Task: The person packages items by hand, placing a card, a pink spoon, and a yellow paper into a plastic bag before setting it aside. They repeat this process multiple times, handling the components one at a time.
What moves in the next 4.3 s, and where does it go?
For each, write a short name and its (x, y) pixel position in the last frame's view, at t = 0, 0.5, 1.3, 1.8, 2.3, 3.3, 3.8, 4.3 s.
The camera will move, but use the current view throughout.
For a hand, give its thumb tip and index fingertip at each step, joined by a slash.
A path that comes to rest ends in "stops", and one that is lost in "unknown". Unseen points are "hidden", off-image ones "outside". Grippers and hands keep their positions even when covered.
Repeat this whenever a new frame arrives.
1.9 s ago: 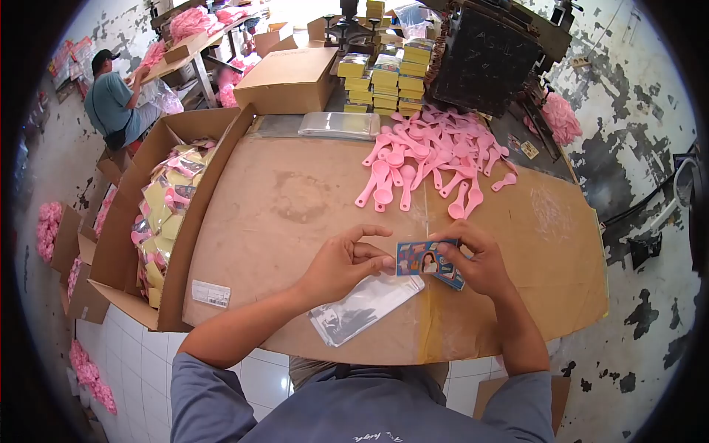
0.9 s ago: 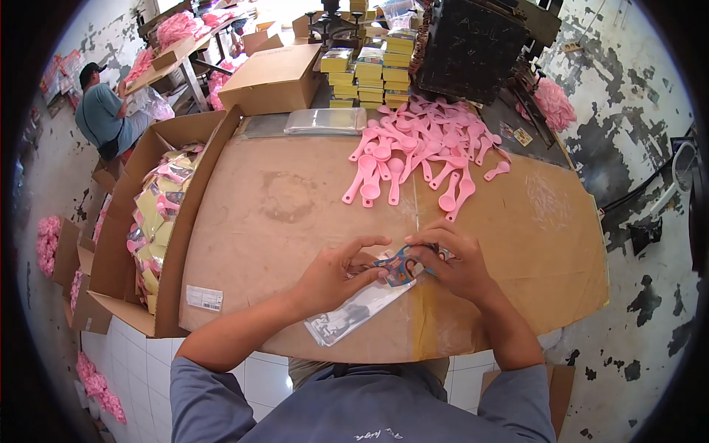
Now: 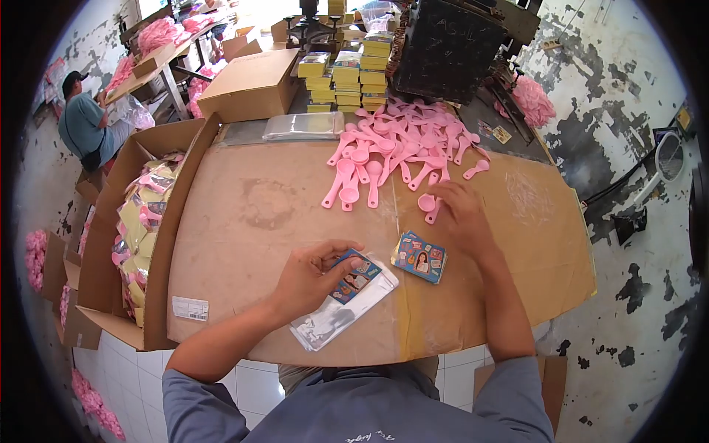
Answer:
blue picture card with yellow back: (353, 277) (354, 276) (359, 285) (346, 293) (346, 294) (346, 298) (351, 305) (355, 290)
clear plastic bag: (349, 282) (351, 280) (353, 289) (341, 295) (361, 275) (345, 292) (349, 301) (354, 288)
pink plastic spoon: (436, 207) (442, 197) (386, 233) (336, 301) (371, 270) hidden hidden hidden
left hand: (356, 264)/(358, 249) (353, 259)/(359, 247) (364, 270)/(371, 253) (357, 262)/(365, 250) (360, 282)/(369, 242) (349, 268)/(352, 239) (355, 276)/(362, 246) (345, 255)/(351, 229)
right hand: (436, 207)/(432, 194) (444, 214)/(435, 206) (393, 233)/(402, 194) (380, 250)/(372, 225) (396, 253)/(400, 246) (360, 259)/(360, 238) (394, 224)/(394, 215) (558, 216)/(560, 204)

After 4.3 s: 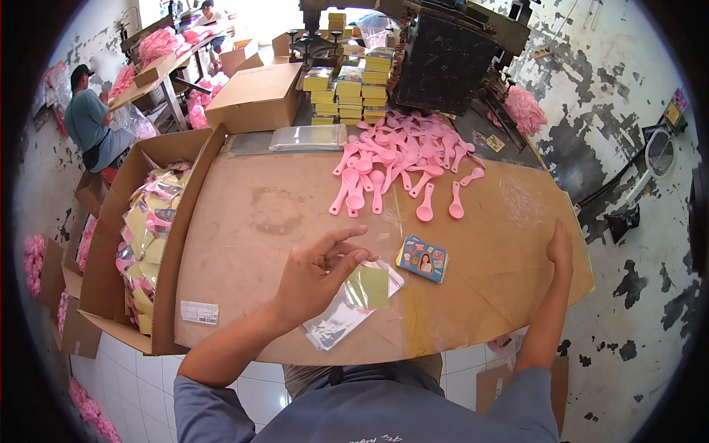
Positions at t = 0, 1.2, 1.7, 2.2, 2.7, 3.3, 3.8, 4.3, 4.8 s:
blue picture card with yellow back: (368, 286) (381, 274) (381, 274) (370, 254) hidden hidden hidden hidden hidden
clear plastic bag: (367, 284) (381, 274) (381, 276) (370, 259) hidden hidden hidden hidden hidden
blue picture card with yellow back: (423, 259) hidden hidden hidden (422, 258) (420, 255) (406, 249) (407, 247) (380, 276)
clear plastic bag: hidden hidden hidden hidden (349, 301) (353, 296) (359, 274) (364, 285) (367, 284)
left hand: (358, 253)/(362, 230) (360, 256)/(369, 247) (361, 256)/(370, 246) (359, 257)/(362, 246) (357, 264)/(346, 244) (356, 274)/(352, 267) (356, 252)/(352, 228) (371, 271)/(367, 234) (373, 283)/(375, 243)
right hand: (551, 217)/(552, 205) (403, 251)/(395, 249) (400, 253)/(391, 242) (398, 256)/(389, 235) (432, 263)/(430, 245) (419, 283)/(413, 273) (416, 249)/(414, 229) (421, 246)/(417, 229) (393, 273)/(392, 249)

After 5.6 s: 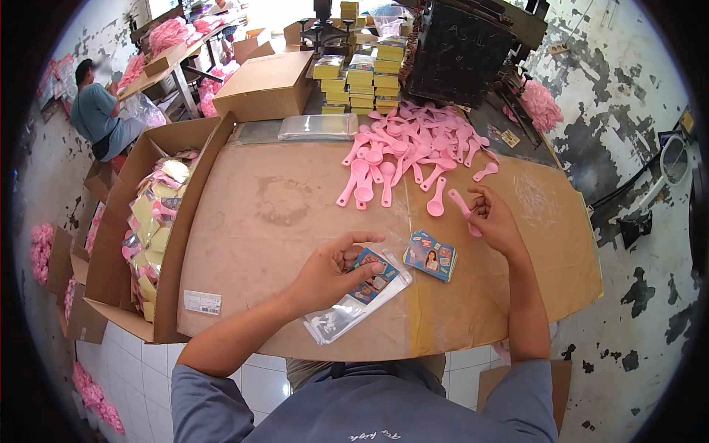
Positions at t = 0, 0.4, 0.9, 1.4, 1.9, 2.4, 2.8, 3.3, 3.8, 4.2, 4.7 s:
blue picture card with yellow back: (369, 276) (372, 281) (372, 284) (374, 286) (376, 288) (372, 298) (369, 280) (373, 281) (385, 272) (388, 275) (386, 268)
clear plastic bag: (363, 281) (367, 286) (366, 290) (381, 274) (376, 284) (371, 293) (368, 278) (373, 279) (385, 273) (388, 276) (386, 270)
pink plastic spoon: (465, 212) (415, 222) (366, 292) (368, 302) (369, 315) hidden hidden hidden (377, 298) (382, 304) (381, 296)
left hand: (376, 267)/(382, 239) (383, 276)/(388, 248) (380, 271)/(390, 257) (380, 284)/(387, 236) (371, 264)/(377, 235) (371, 275)/(379, 243) (365, 252)/(372, 227) (365, 248)/(370, 238) (366, 254)/(374, 244) (366, 261)/(377, 248) (364, 254)/(373, 243)
right hand: (466, 215)/(467, 195) (416, 230)/(427, 179) (409, 252)/(401, 231) (409, 259)/(407, 253) (396, 243)/(397, 229) (391, 239)/(392, 225) (548, 197)/(541, 192) (408, 272)/(402, 237) (404, 249)/(398, 244) (414, 252)/(403, 245) (404, 257)/(396, 230)

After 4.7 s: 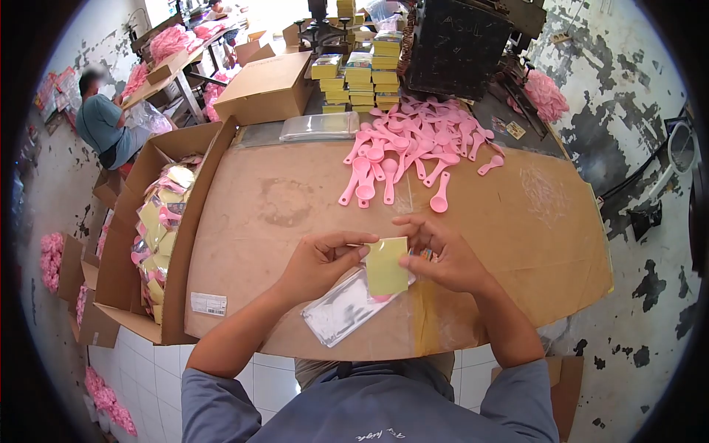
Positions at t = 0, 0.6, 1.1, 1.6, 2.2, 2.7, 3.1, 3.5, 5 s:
blue picture card with yellow back: (387, 267) (190, 141) hidden hidden hidden hidden hidden hidden hidden
clear plastic bag: (387, 269) (195, 136) hidden hidden hidden hidden hidden hidden hidden
pink plastic spoon: (381, 296) (209, 116) hidden hidden hidden hidden hidden hidden hidden
blue picture card with yellow back: (427, 260) (427, 260) (434, 247) (431, 245) (426, 239) (413, 250) (401, 262) (386, 269) (363, 297)
clear plastic bag: hidden (360, 298) (360, 298) (359, 295) (362, 283) (370, 286) (372, 285) (374, 281) (366, 293)
pink plastic spoon: (491, 165) (491, 165) (491, 165) (491, 165) (491, 165) (491, 165) (491, 165) (491, 165) (397, 247)
left hand: (364, 254)/(373, 241) (198, 172)/(220, 152) (377, 279)/(372, 261) (368, 265)/(365, 261) (369, 257)/(367, 229) (376, 267)/(374, 236) (375, 265)/(372, 232) (381, 278)/(385, 241) (378, 268)/(387, 253)
right hand: (404, 256)/(396, 228) (441, 243)/(438, 219) (443, 245)/(445, 235) (412, 298)/(405, 290) (432, 240)/(436, 224) (422, 251)/(422, 235) (414, 266)/(415, 240) (406, 269)/(407, 246) (420, 237)/(424, 210)

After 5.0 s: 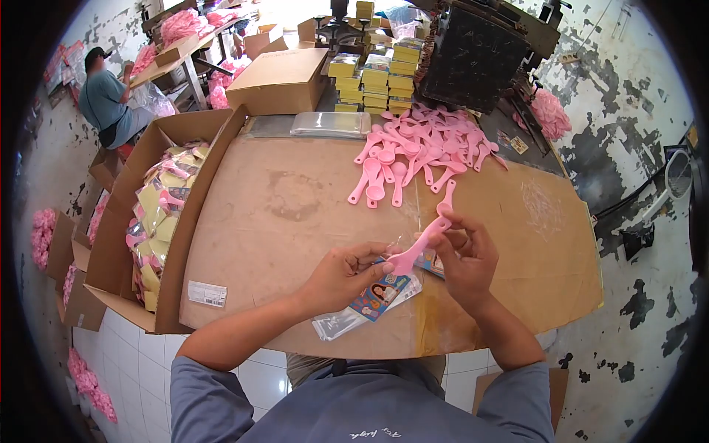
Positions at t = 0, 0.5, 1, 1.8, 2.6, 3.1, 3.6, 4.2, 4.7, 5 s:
blue picture card with yellow back: (378, 293) (357, 311) (367, 307) (383, 302) (389, 273) (391, 273) (392, 276) (396, 278) stops
clear plastic bag: (374, 291) (357, 301) (387, 272) (385, 292) (388, 273) (390, 273) (391, 275) (396, 276) stops
pink plastic spoon: (417, 247) (349, 316) (399, 266) hidden hidden hidden hidden (396, 303) stops
left hand: (389, 267)/(398, 253) (388, 262)/(398, 247) (390, 276)/(397, 238) (384, 278)/(396, 243) (375, 245)/(384, 238) (378, 249)/(384, 244) (378, 248)/(385, 242) (382, 256)/(391, 245) stops
right hand: (433, 239)/(439, 214) (400, 279)/(396, 273) (412, 252)/(417, 241) (433, 214)/(436, 207) (522, 214)/(518, 194) (512, 195)/(505, 185) (443, 249)/(434, 221) (418, 253)/(411, 247) (421, 257)/(415, 251) (419, 257)/(415, 245)

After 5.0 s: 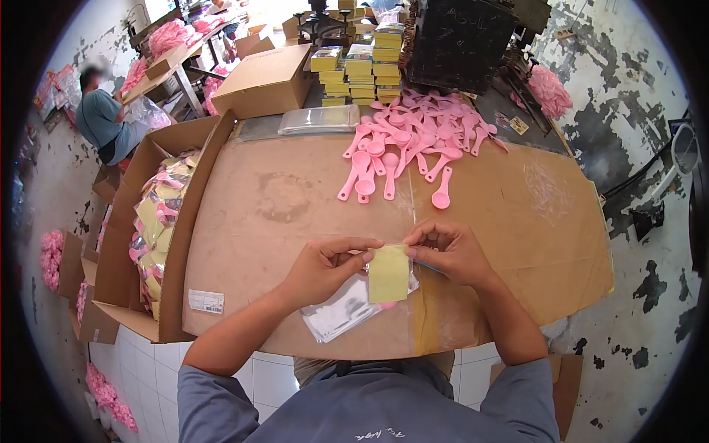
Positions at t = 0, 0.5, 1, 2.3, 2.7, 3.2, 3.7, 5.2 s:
blue picture card with yellow back: (389, 275) (380, 256) hidden hidden hidden hidden hidden hidden
clear plastic bag: (389, 276) (381, 259) (181, 150) hidden hidden hidden hidden hidden
pink plastic spoon: (388, 305) (389, 287) (187, 143) hidden hidden hidden hidden hidden
blue picture card with yellow back: (433, 252) (433, 252) (433, 252) (421, 244) (393, 265) (366, 281) (366, 274) hidden
clear plastic bag: hidden hidden (354, 296) (366, 283) (374, 281) (360, 285) (361, 278) (366, 282)
pink plastic spoon: (442, 189) (442, 189) (442, 189) (442, 189) (442, 189) (443, 191) (441, 214) (380, 270)
left hand: (370, 258)/(379, 246) (369, 251)/(373, 226) (300, 193)/(302, 180) (376, 262)/(378, 253) (380, 269)/(385, 245) (369, 257)/(376, 241) (370, 258)/(377, 238) (373, 282)/(387, 255)
right hand: (411, 253)/(406, 240) (407, 267)/(398, 246) (445, 240)/(447, 219) (429, 237)/(426, 225) (406, 257)/(401, 238) (457, 193)/(446, 184) (450, 217)/(451, 213) (394, 266)/(393, 252)

